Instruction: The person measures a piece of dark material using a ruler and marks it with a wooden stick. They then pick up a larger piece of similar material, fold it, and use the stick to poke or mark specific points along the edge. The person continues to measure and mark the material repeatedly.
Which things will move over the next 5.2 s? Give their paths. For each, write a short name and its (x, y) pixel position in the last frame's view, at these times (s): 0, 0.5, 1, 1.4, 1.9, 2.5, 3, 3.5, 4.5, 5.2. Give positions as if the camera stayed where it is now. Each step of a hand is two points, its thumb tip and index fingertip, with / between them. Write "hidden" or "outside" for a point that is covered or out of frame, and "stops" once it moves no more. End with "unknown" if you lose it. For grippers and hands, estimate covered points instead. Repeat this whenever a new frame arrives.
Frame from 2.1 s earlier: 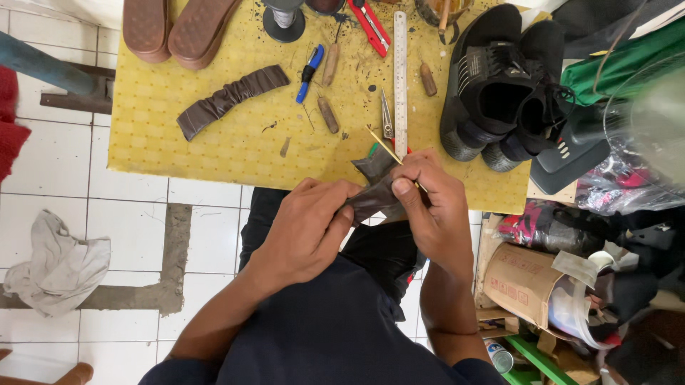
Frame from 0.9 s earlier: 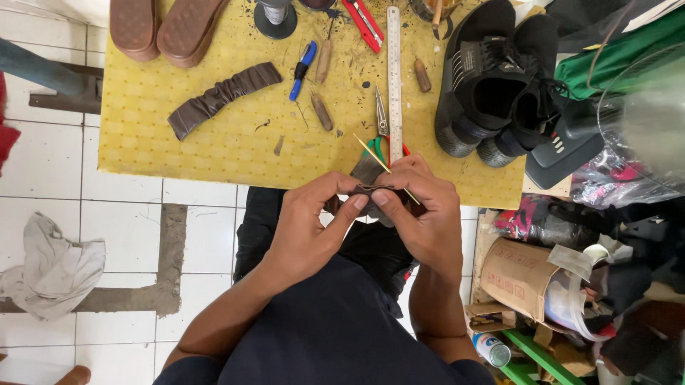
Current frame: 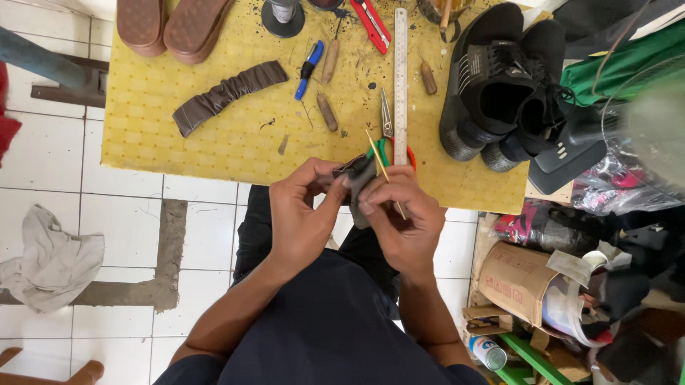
thin wooden stick: (385, 174) (427, 160) (430, 164) (413, 173) (452, 250) (437, 265) (441, 221) (421, 218) (478, 208) (468, 255)
olive-grey ruched strip: (364, 195) (370, 205) (371, 220) (374, 231) (351, 240) (351, 245) (358, 252) (369, 254) (392, 265) (386, 267)
dark brown ruched strip: (349, 171) (360, 181) (373, 198) (372, 208) (343, 202) (345, 206) (360, 218) (348, 258) (402, 242) (403, 241)
left hand: (349, 176)/(352, 172) (359, 189)/(366, 183) (360, 203)/(371, 196) (382, 232)/(376, 205) (350, 219)/(346, 218) (353, 225)/(347, 220) (361, 234)/(359, 227) (390, 251)/(380, 243) (396, 260)/(393, 257) (396, 266)/(395, 259)
right hand: (358, 197)/(368, 206) (375, 186)/(399, 200) (374, 203)/(403, 207) (379, 219)/(410, 205) (499, 293)/(453, 245) (463, 290)/(426, 261) (453, 245)/(419, 215) (384, 242)/(411, 225) (470, 235)/(465, 203) (471, 267)/(439, 258)

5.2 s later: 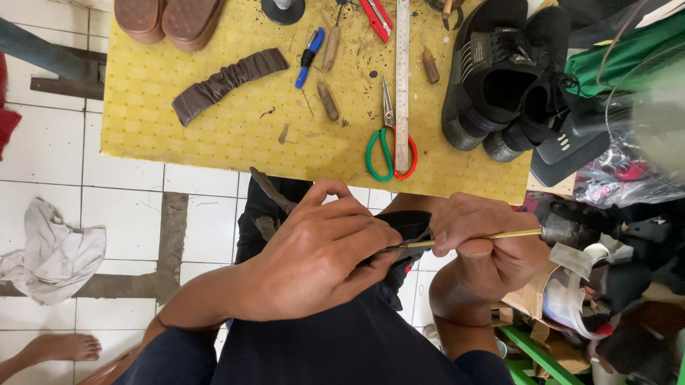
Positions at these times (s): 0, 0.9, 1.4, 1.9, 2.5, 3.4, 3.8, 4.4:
thin wooden stick: (471, 238) (440, 208) (451, 190) (439, 198) (426, 197) (402, 216) (431, 222) (416, 205)
olive-grey ruched strip: (387, 251) (381, 246) (376, 183) (346, 187) (332, 185) (352, 212) (384, 215) (372, 217)
dark brown ruched strip: (405, 225) (398, 223) (376, 145) (338, 150) (333, 160) (343, 189) (335, 189) (368, 199)
left hand: (397, 250)/(397, 243) (388, 240)/(384, 233) (376, 237)/(354, 266) (314, 162)/(343, 131) (248, 154)/(308, 128) (358, 225)/(353, 168) (341, 242)/(337, 167) (365, 218)/(371, 185)
right hand: (473, 250)/(441, 242) (436, 255)/(418, 206) (420, 191)/(439, 189) (429, 198)/(438, 200) (416, 198)/(425, 201) (359, 223)/(392, 224) (391, 229)/(427, 238) (389, 210)/(409, 213)

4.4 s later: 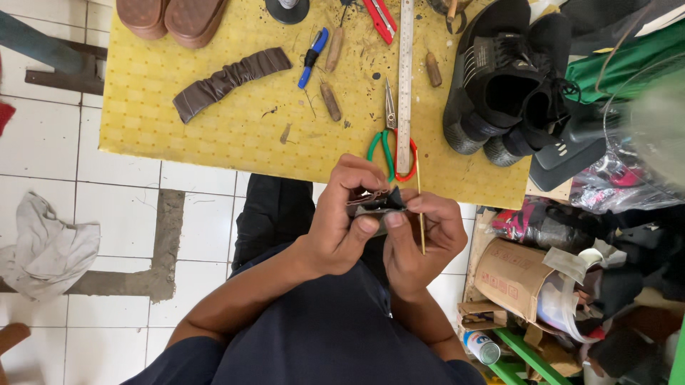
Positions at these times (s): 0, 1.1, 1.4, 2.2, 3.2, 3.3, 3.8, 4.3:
thin wooden stick: (421, 206) (423, 191) (424, 186) (437, 188) (445, 178) (445, 179) (494, 277) (481, 272)
olive-grey ruched strip: (377, 218) (375, 218) (375, 221) (394, 222) (365, 260) (361, 262) stops
dark brown ruched strip: (372, 200) (379, 203) (380, 206) hidden (379, 294) (377, 297) (370, 296) (371, 297)
left hand: (371, 220)/(376, 186) (381, 212)/(384, 193) (384, 222)/(388, 210) (400, 226)/(400, 220) (413, 250)/(417, 249) (408, 248)/(414, 249) (396, 246)/(407, 251) (400, 253)/(408, 252)
right hand: (393, 211)/(413, 215) (392, 216)/(411, 214) (393, 217)/(403, 217) (409, 211)/(414, 215) (405, 195)/(426, 178) (404, 197)/(431, 178) (526, 306)/(466, 280) (506, 297)/(448, 273)

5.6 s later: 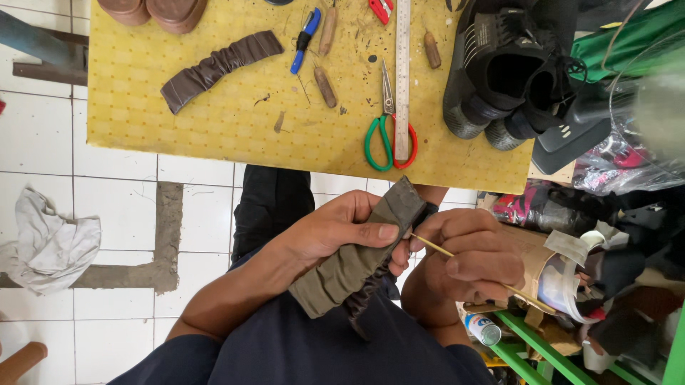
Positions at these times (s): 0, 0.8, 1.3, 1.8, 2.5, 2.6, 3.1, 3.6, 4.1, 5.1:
thin wooden stick: (483, 274) (483, 277) (496, 274) (491, 249) (457, 248) (454, 248) (458, 247) (450, 245) stops
olive-grey ruched strip: (356, 257) (357, 257) (362, 262) (404, 242) (396, 245) stops
dark brown ruched strip: (366, 292) (364, 294) (383, 287) (402, 220) (393, 218) stops
left hand: (408, 241)/(415, 245) (408, 245)/(417, 246) (411, 256)/(418, 249) (385, 255)/(379, 245) (371, 248)/(362, 245) (371, 248)/(361, 245) (370, 249)/(359, 245) (368, 242)/(358, 243) (372, 247)/(366, 240) (371, 247)/(362, 242)
right hand: (503, 299)/(445, 272) (504, 306)/(448, 278) (521, 301)/(461, 276) (463, 253)/(459, 261) (453, 257)/(430, 255) (454, 263)/(428, 257) (461, 263)/(429, 253) (451, 259)/(423, 252) stops

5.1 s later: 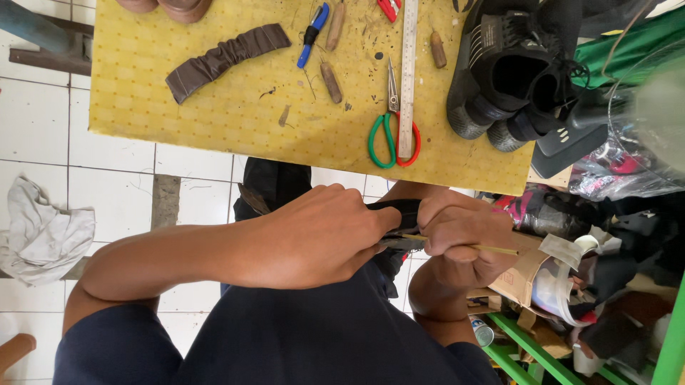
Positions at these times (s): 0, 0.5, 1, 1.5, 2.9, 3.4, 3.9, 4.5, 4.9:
thin wooden stick: (460, 244) (417, 201) (355, 146) hidden hidden hidden (361, 136) (337, 127) (336, 128)
steel ruler: (408, 70) (408, 70) (408, 70) (408, 70) (325, 137) (391, 99) (385, 92) stops
olive-grey ruched strip: (397, 242) (368, 214) (294, 197) (214, 30) stops
dark brown ruched strip: (398, 212) (358, 208) (269, 222) (295, 192) (291, 129) stops
left hand: (378, 244)/(369, 238) (361, 228)/(348, 223) (247, 174)/(295, 170) (300, 202)/(305, 192) (296, 129)/(291, 120) (310, 128)/(294, 124) (303, 126)/(293, 125) stops
right hand: (466, 257)/(433, 249) (374, 220)/(397, 198) (312, 149)/(327, 145) outside (340, 202)/(347, 173) (391, 153)/(402, 132) (383, 122)/(356, 129) (334, 121)/(324, 130) (335, 120)/(325, 133)

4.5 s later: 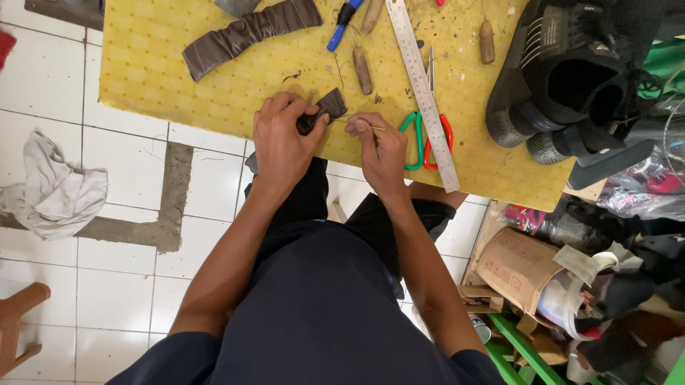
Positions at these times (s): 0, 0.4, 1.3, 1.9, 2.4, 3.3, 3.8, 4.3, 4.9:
thin wooden stick: (364, 125) (362, 126) (363, 130) (458, 107) (458, 134) (376, 188) (371, 190) stops
steel ruler: (422, 93) (422, 93) (422, 93) (413, 64) (418, 76) (334, 138) stops
dark brown ruched strip: (315, 115) (315, 116) (315, 118) (316, 120) (316, 122) (309, 125) stops
right hand: (361, 119)/(348, 126) (362, 118)/(349, 130) (364, 121)/(351, 135) (427, 129)/(444, 106) (439, 134)/(448, 117) (361, 192)/(361, 178) stops

